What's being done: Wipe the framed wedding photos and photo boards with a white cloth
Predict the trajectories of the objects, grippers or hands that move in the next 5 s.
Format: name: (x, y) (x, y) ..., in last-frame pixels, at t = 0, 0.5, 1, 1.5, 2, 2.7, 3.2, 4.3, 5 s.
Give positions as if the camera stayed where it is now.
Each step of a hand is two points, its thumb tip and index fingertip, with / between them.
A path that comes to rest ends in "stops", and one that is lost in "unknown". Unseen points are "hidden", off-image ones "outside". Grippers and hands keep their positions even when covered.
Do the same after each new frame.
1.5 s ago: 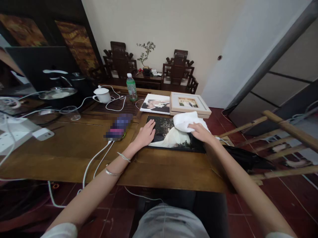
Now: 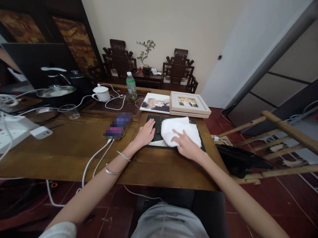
white cloth: (179, 131) (177, 127) (173, 127) (177, 127) (166, 138) (164, 117) (186, 119) (188, 126) (190, 122)
left hand: (154, 129)/(156, 122) (154, 128)/(156, 122) (154, 129)/(157, 122) (155, 129)/(157, 122) (150, 119)/(152, 114) (155, 129)/(158, 123) stops
right hand: (182, 146)/(170, 142) (178, 138)/(168, 135) (174, 141)/(163, 138) (178, 140)/(166, 137) (170, 155)/(157, 158) (161, 120)/(153, 118) (187, 126)/(180, 125) (186, 139)/(181, 140) (185, 132)/(182, 131)

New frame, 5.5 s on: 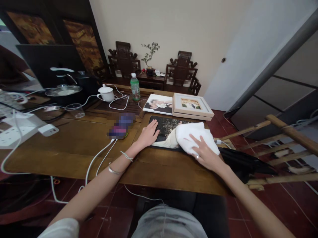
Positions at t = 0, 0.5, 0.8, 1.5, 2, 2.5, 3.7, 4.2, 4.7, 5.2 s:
white cloth: (195, 138) (182, 130) (180, 121) (180, 135) (175, 125) (186, 133) (182, 121) (169, 117) (197, 133) (193, 126)
right hand: (193, 153)/(190, 154) (179, 141)/(173, 139) (172, 128)/(169, 125) (176, 148)/(170, 147) (168, 136)/(164, 134) (180, 144)/(177, 142) (171, 122)/(169, 121) (163, 113)/(163, 116) (193, 144)/(189, 143) (190, 133)/(186, 134)

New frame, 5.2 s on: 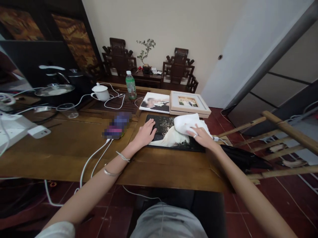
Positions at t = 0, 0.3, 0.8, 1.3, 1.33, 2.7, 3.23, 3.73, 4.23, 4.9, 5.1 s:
white cloth: (190, 124) (190, 121) (194, 140) (190, 119) (190, 119) (181, 135) (178, 120) (177, 136) (178, 119) (174, 136) (183, 126)
right hand: (187, 131)/(183, 132) (186, 125)/(183, 127) (192, 153)/(187, 152) (186, 119)/(184, 121) (186, 120)/(184, 122) (173, 147)/(169, 147) (169, 121)/(167, 123) (168, 147)/(164, 148) (168, 122)/(166, 123) (169, 148)/(166, 150) (177, 131)/(174, 135)

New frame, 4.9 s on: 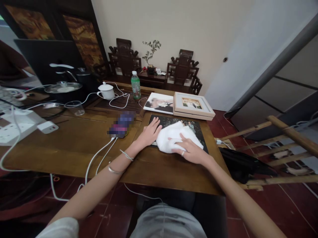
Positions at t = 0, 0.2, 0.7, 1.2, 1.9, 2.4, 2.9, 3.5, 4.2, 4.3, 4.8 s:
white cloth: (178, 138) (186, 127) (161, 114) (191, 121) (194, 129) (196, 129) (192, 132) (180, 141) (174, 123) (170, 128) (189, 128)
left hand: (161, 126)/(161, 121) (160, 129)/(161, 123) (159, 129)/(161, 124) (160, 129)/(161, 123) (159, 129)/(160, 122) (159, 129)/(160, 122) (159, 129)/(160, 122) (158, 128)/(160, 122) (157, 122)/(159, 115) (154, 119)/(156, 113) (159, 129)/(162, 123)
right hand: (173, 149)/(169, 151) (180, 132)/(177, 136) (155, 107)/(156, 109) (189, 114)/(188, 118) (195, 129)/(195, 137) (193, 133)/(191, 138) (193, 135)/(190, 140) (174, 154)/(169, 155) (163, 132)/(161, 132) (159, 141)/(157, 141) (182, 135)/(178, 132)

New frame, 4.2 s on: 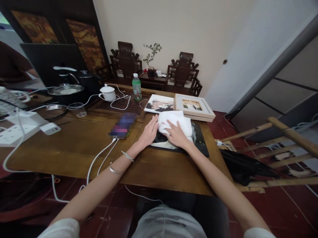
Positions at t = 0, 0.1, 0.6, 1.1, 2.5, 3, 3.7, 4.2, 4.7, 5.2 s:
white cloth: (174, 124) (171, 129) (190, 129) (164, 118) (183, 122) (216, 145) (206, 161) (235, 132) (203, 141) (204, 142)
dark wedding photo board with white back: (178, 137) (178, 136) (178, 135) (178, 135) (181, 128) (201, 123) (183, 136) (177, 138) stops
left hand: (158, 123)/(159, 116) (155, 120)/(157, 114) (160, 130)/(162, 124) (159, 130)/(163, 126) (152, 117)/(160, 120) (166, 129)/(169, 129) (157, 124)/(158, 125) (156, 123)/(155, 124) unknown
right hand: (164, 133)/(161, 133) (160, 143)/(157, 142) (183, 136)/(179, 134) (158, 113)/(157, 116) (178, 140)/(170, 131) (213, 126)/(224, 122) (231, 146)/(219, 142) (229, 147)/(234, 147) (207, 158)/(197, 157) (204, 157)/(193, 154)

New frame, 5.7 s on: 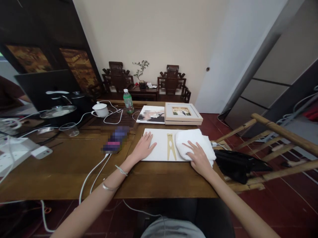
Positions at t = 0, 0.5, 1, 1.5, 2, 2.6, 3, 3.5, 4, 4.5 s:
white cloth: (193, 144) (193, 144) (187, 133) (194, 148) (188, 135) (189, 137) (187, 133) (191, 139) (192, 144) (188, 135)
right hand: (196, 160)/(185, 158) (196, 159)/(185, 159) (189, 144)/(179, 142) (200, 165)/(188, 163) (191, 148)/(181, 145) (192, 150)/(182, 147) (189, 146)/(180, 142) (195, 152)/(184, 149) (197, 159)/(186, 159) (191, 147)/(181, 144)

